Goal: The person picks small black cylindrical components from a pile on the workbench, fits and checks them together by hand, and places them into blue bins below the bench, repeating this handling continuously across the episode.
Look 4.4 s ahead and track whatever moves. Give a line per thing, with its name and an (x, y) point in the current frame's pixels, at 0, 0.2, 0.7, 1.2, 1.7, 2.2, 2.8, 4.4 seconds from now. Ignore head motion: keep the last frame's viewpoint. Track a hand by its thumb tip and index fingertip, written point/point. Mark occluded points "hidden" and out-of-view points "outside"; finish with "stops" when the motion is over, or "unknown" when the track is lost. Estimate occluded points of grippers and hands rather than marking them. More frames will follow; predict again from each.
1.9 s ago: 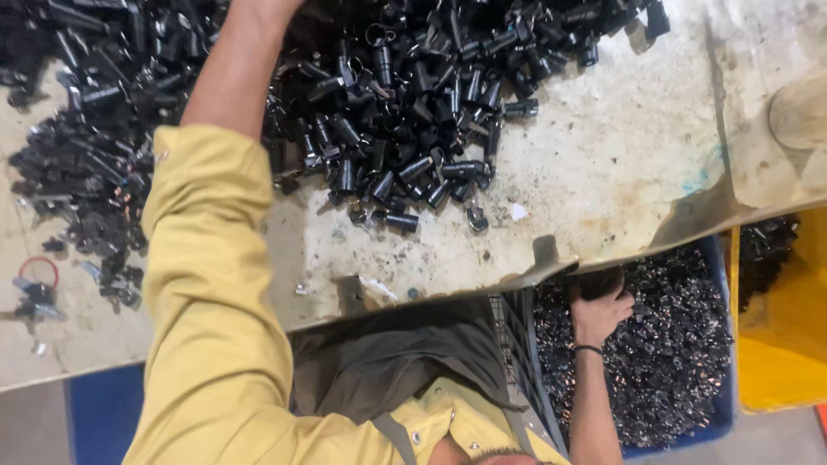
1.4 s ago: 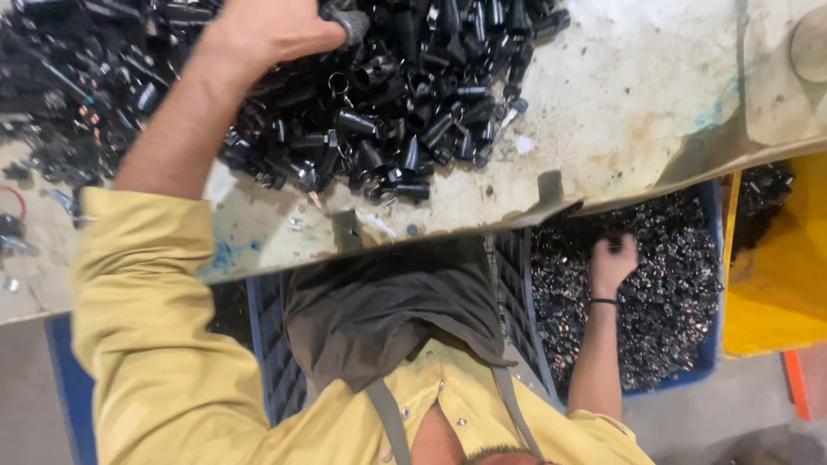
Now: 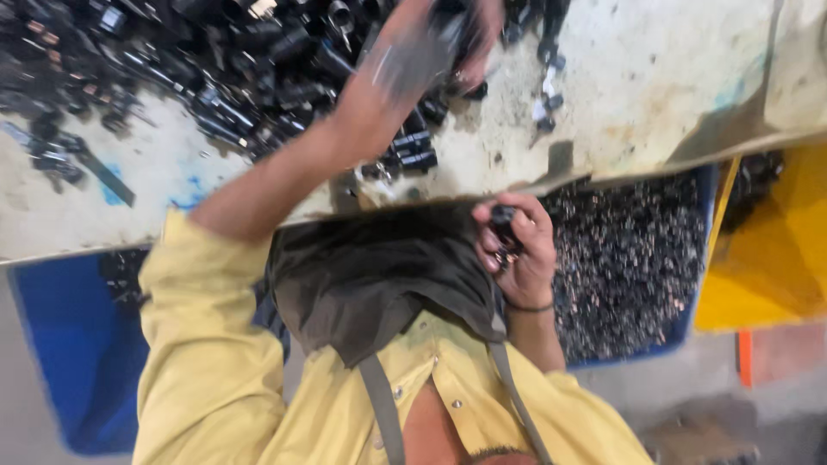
handful of small black switch inserts: (504, 239) (518, 236) (517, 218) (445, 205) (447, 247) (386, 264) hidden (409, 227)
black cylindrical lock housing: (452, 28) (415, 222) (469, 229) hidden hidden hidden hidden hidden
black cylindrical lock housing: hidden hidden hidden hidden (372, 240) (344, 241) hidden hidden
left hand: (460, 76)/(476, 57) (446, 234)/(439, 199) (463, 248)/(464, 188) (298, 125)/(252, 89) (382, 259)/(368, 214) (367, 249)/(342, 217) (355, 295)/(380, 203) (156, 122)/(202, 140)
right hand: (527, 215)/(511, 197) (498, 236)/(505, 211) (478, 218)/(483, 209) (437, 147)/(406, 153) (461, 200)/(442, 193) (388, 222)/(391, 215) (380, 268)/(373, 256) (406, 172)/(378, 182)

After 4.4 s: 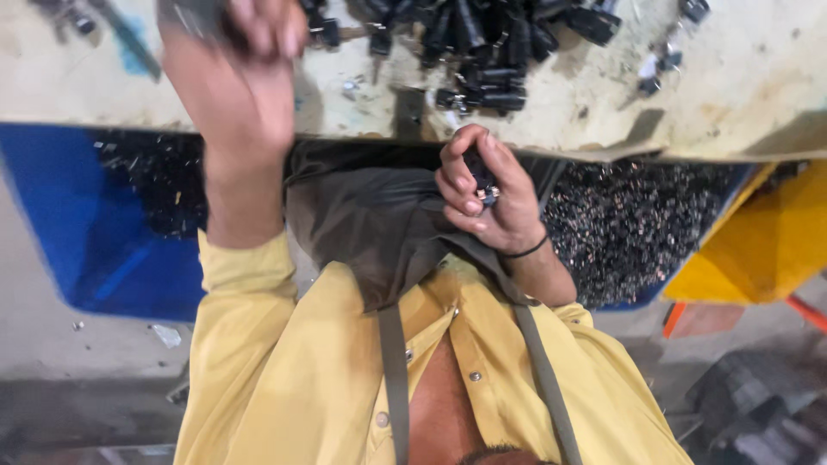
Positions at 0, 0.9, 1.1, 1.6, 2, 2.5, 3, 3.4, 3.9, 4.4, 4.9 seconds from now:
handful of small black switch inserts: (483, 185) (526, 192) (517, 184) (526, 151) (533, 127) (539, 173) (511, 197) (521, 174) (531, 150) (528, 180) (550, 153)
black cylindrical lock housing: (239, 28) (449, 218) (441, 198) hidden hidden hidden hidden hidden hidden hidden hidden
black cylindrical lock housing: hidden hidden hidden hidden hidden outside (426, 165) hidden hidden hidden hidden
black cylindrical lock housing: hidden hidden hidden hidden hidden hidden hidden hidden hidden (229, 11) (460, 201)
left hand: outside/(270, 28) (462, 200)/(458, 179) (458, 192)/(453, 170) (426, 239)/(479, 148) (248, 184)/(194, 109) (272, 18)/outside (451, 198)/(451, 158) (448, 219)/(493, 130) (245, 120)/(234, 44) (319, 65)/(286, 34) (468, 216)/(497, 135)
right hand: (497, 121)/(462, 125) (497, 206)/(511, 182) (489, 189)/(496, 174) (455, 220)/(447, 204) (509, 152)/(489, 140) (578, 134)/(555, 125) (534, 182)/(525, 169) (453, 203)/(461, 187) (573, 142)/(546, 138) (550, 159)/(540, 130) (470, 202)/(476, 189)

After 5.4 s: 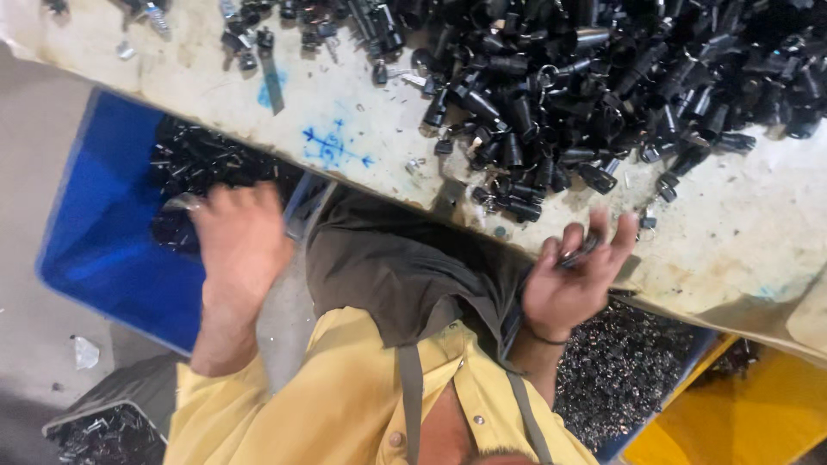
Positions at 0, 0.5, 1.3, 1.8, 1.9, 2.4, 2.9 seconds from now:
handful of small black switch inserts: (578, 253) (556, 271) hidden hidden hidden (546, 270) (529, 242)
black cylindrical lock housing: hidden hidden (473, 271) (429, 259) hidden hidden hidden
left hand: (300, 232)/(296, 184) (344, 29)/(361, 11) (478, 283)/(512, 225) (408, 268)/(450, 202) (338, 254)/(341, 189) (407, 67)/(414, 47) (379, 102)/(371, 90)
right hand: (572, 253)/(588, 228) (580, 267)/(571, 238) (483, 282)/(497, 272) (464, 265)/(463, 249) (535, 241)/(525, 222) (566, 265)/(553, 236) (547, 251)/(542, 221)

